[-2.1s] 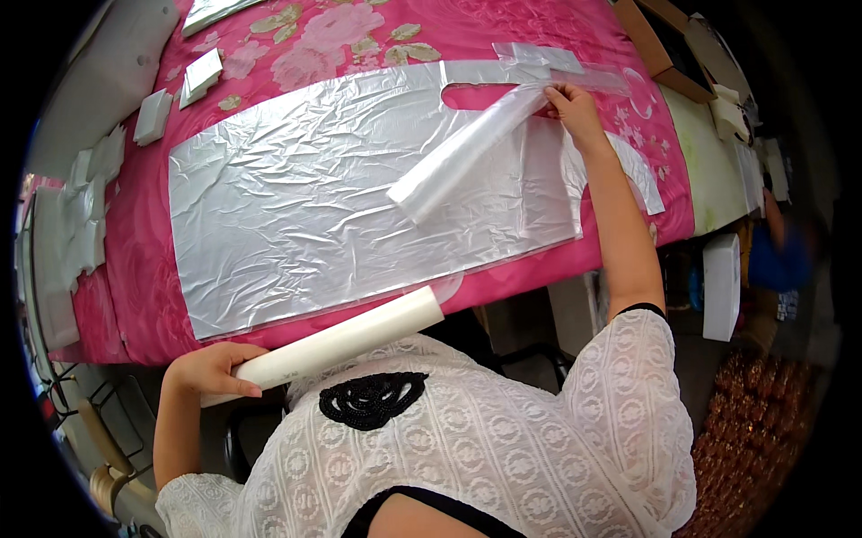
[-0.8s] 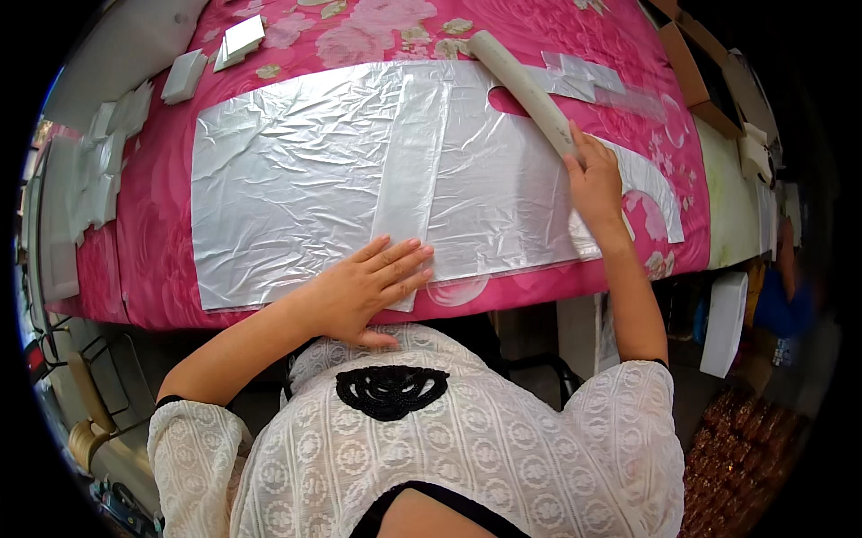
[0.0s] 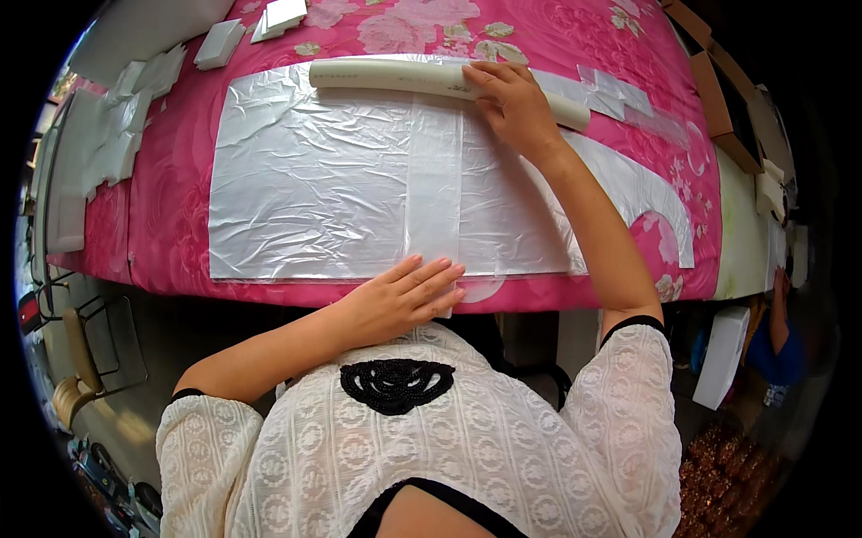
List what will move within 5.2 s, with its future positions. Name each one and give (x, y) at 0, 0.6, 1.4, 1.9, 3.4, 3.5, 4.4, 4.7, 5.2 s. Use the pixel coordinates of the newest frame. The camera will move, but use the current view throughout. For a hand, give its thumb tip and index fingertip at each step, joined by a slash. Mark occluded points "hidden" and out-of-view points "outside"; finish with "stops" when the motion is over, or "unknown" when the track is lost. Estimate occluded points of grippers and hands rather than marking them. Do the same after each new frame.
thin translucent plastic apron: (434, 191) (432, 211) (435, 157) (434, 162) (421, 180) (421, 180) (436, 178) (432, 158) (438, 166)
left hand: (418, 311)/(454, 288) (397, 286)/(429, 250) (443, 258)/(435, 190) (415, 235)/(426, 197) (403, 196)/(382, 152) (405, 194)/(381, 151) (457, 232)/(427, 152) (436, 230)/(417, 146) (438, 226)/(417, 145)
right hand: (480, 103)/(466, 75) (451, 251)/(432, 226) (449, 181)/(456, 200) (454, 205)/(455, 165) (446, 184)/(451, 191) (445, 182)/(452, 191) (444, 175)/(455, 197) (429, 185)/(440, 192) (441, 203)/(455, 195)

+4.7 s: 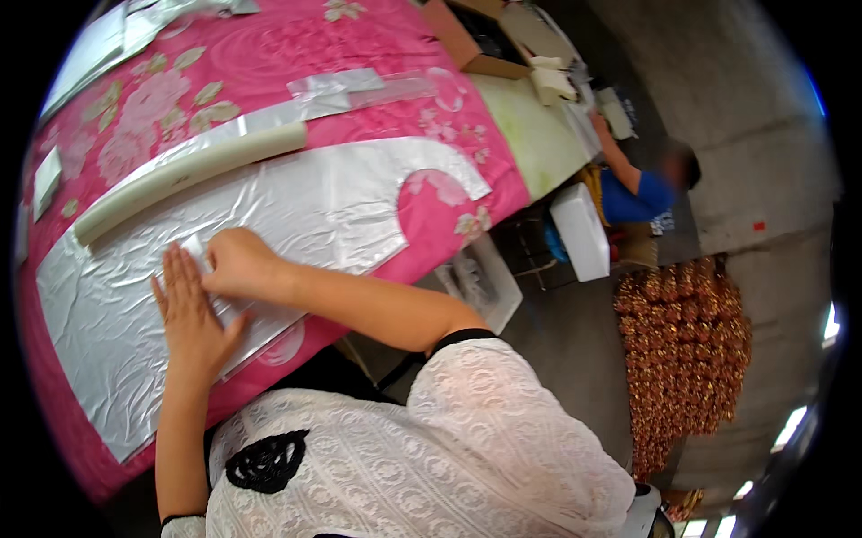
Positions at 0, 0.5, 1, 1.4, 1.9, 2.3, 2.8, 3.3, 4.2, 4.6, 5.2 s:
white plastic pipe: (186, 172) (186, 172) (186, 172) (186, 172) (186, 172) (186, 172) (186, 172) (186, 172) (240, 249) (268, 252) (279, 258)
thin translucent plastic apron: (195, 256) (205, 258) (201, 273) (198, 279) (155, 445) (122, 395) (45, 165) (63, 150) stops
thin translucent plastic apron: (148, 282) (148, 282) (148, 282) (148, 282) (148, 282) (148, 282) (148, 282) (148, 282) (148, 282) (210, 261) (236, 270)
left hand: (239, 311)/(183, 249) (240, 306)/(183, 247) (234, 365)/(196, 302) (197, 440)/(191, 421) (195, 457)/(197, 451) (136, 400)/(127, 385) (42, 170)/(40, 165) unknown
right hand: (211, 276)/(224, 276) (231, 284)/(238, 270) (239, 283)/(246, 269) (202, 273)/(189, 247) (178, 471)/(154, 451) (142, 381)/(137, 370) unknown

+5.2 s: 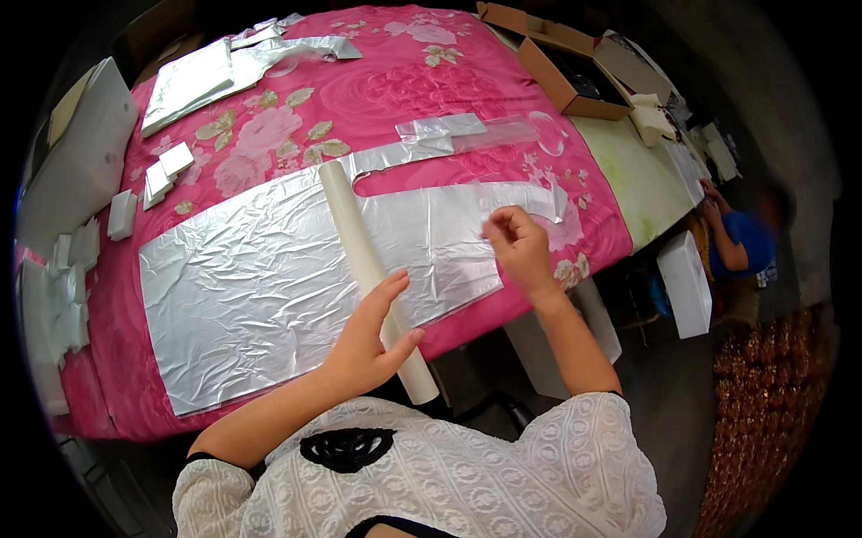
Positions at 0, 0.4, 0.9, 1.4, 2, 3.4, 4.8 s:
white plastic pipe: (373, 280) (367, 280) (378, 280) (383, 275) (376, 277) (379, 285) (216, 342)
thin translucent plastic apron: (330, 282) (317, 277) (301, 289) (303, 284) (294, 276) (246, 281) (209, 329)
left hand: (413, 330)/(403, 277) (319, 308)/(330, 309) (207, 335)/(208, 336) (284, 283)/(267, 234) (361, 288)/(342, 244) (331, 310)/(305, 253) (189, 406)/(181, 384)
right hand: (484, 230)/(488, 225) (392, 369)/(388, 351) (402, 379)/(418, 364) (408, 374)/(427, 362) (397, 325)/(425, 330) (241, 228)/(248, 168) (210, 340)/(193, 314)

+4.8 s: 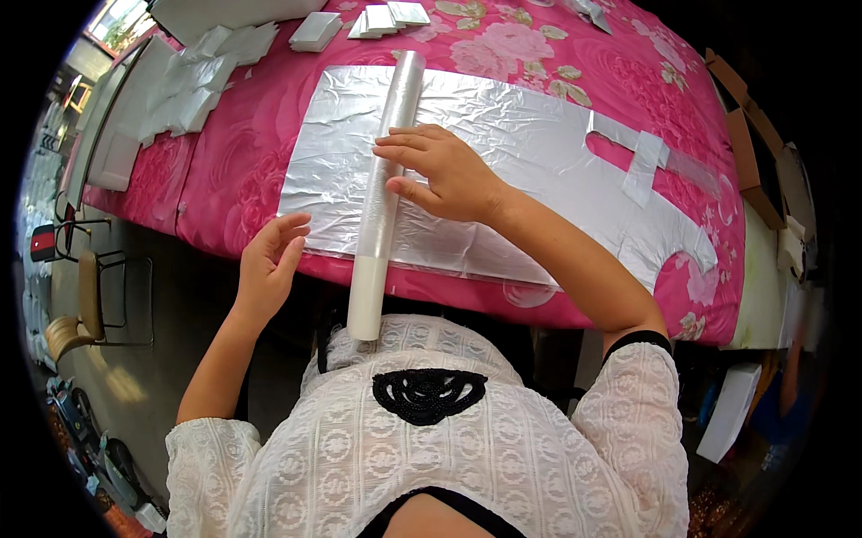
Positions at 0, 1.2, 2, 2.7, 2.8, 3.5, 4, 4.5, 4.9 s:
white plastic pipe: (382, 192) (390, 173) (406, 236) (401, 247) (401, 245) (431, 215) (469, 185) (482, 197) (605, 159)
thin translucent plastic apron: (385, 175) (407, 123) (435, 204) (437, 212) (448, 202) (490, 181) (496, 166) (492, 168) (489, 180)
left hand: (298, 240)/(303, 214) (341, 268)/(384, 263) (368, 281)/(371, 295) (370, 301)/(368, 302) (363, 308)/(363, 306) (377, 227)/(392, 190) (446, 300)/(469, 237) (462, 316)/(480, 249) (462, 308)/(484, 247)
right hand: (386, 185)/(374, 152) (372, 119)/(389, 107) (514, 96)/(512, 96) (497, 137)/(499, 148) (522, 127)/(522, 136) (546, 105)/(545, 112) (536, 103)/(535, 104) (515, 227)/(511, 186) (617, 214)/(627, 181)

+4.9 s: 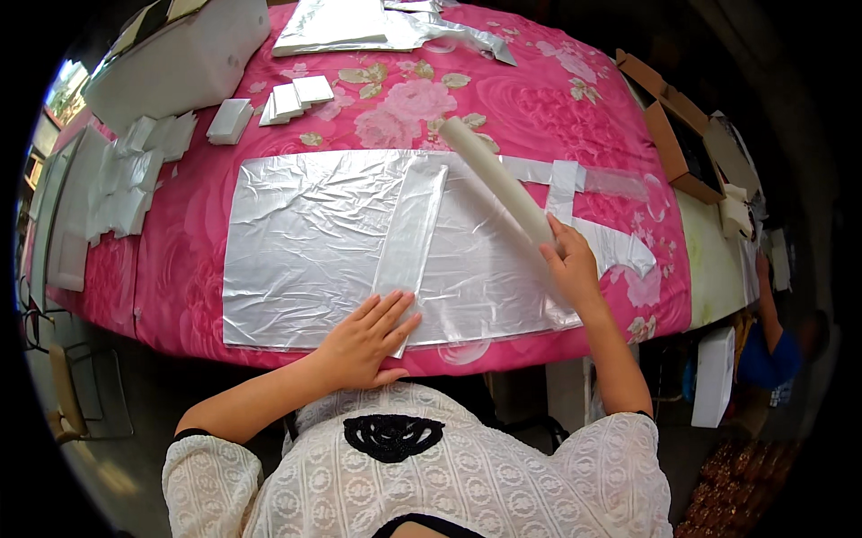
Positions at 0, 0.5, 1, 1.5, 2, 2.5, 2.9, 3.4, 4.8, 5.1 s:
white plastic pipe: (519, 202) (418, 243) (445, 183) stops
thin translucent plastic apron: (408, 249) (406, 268) (405, 271) (406, 267) (408, 272) (407, 231) (403, 228) (408, 236) (407, 248) (406, 245)
left hand: (408, 373)/(415, 314) (437, 377)/(432, 321) (398, 375)/(407, 357) (401, 360)/(398, 342) (385, 305)/(400, 271) (422, 301)/(405, 243) (416, 300)/(406, 249) (391, 273)/(405, 248) (409, 281)/(397, 227) (430, 298)/(395, 228)
right hand: (540, 251)/(544, 217) (466, 250)/(445, 224) (462, 248)/(442, 216) (435, 308)/(408, 290) (434, 290)/(424, 279) (418, 248)/(430, 264) (422, 263)/(418, 227) (437, 249)/(412, 226) (407, 251)/(422, 267) (411, 268)/(429, 269)

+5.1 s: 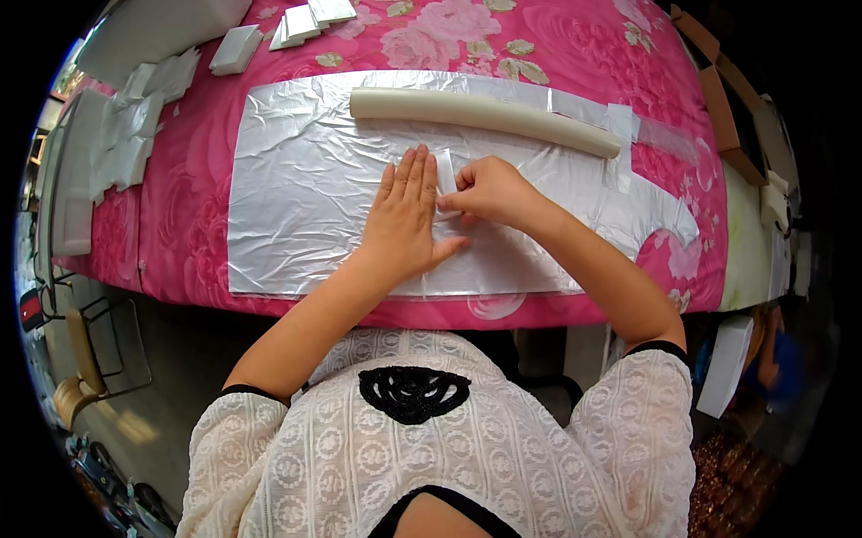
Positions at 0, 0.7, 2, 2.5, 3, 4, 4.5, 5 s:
white plastic pipe: (490, 114) (490, 114) (490, 114) (501, 155) (491, 212) (498, 214) (486, 218) (492, 220)
thin translucent plastic apron: (443, 179) (392, 194) (340, 5) stops
silvery plastic apron sheets: (482, 245) (482, 245) (482, 245) (482, 245) (535, 176) (519, 183) (482, 179) (528, 198)
left hand: (464, 239)/(429, 159) (331, 342)/(337, 327) (262, 314)/(243, 268) (386, 262)/(410, 216) (446, 210)/(470, 186) (452, 200)/(476, 187) (441, 206)/(469, 193) (455, 192)/(486, 187)
right hand: (444, 205)/(464, 207) (367, 236)/(358, 184) (358, 25)/(374, 15) (496, 186)/(502, 141) (608, 185)/(615, 169) (634, 144)/(622, 166) (668, 130)/(665, 133) (596, 229)/(614, 195)

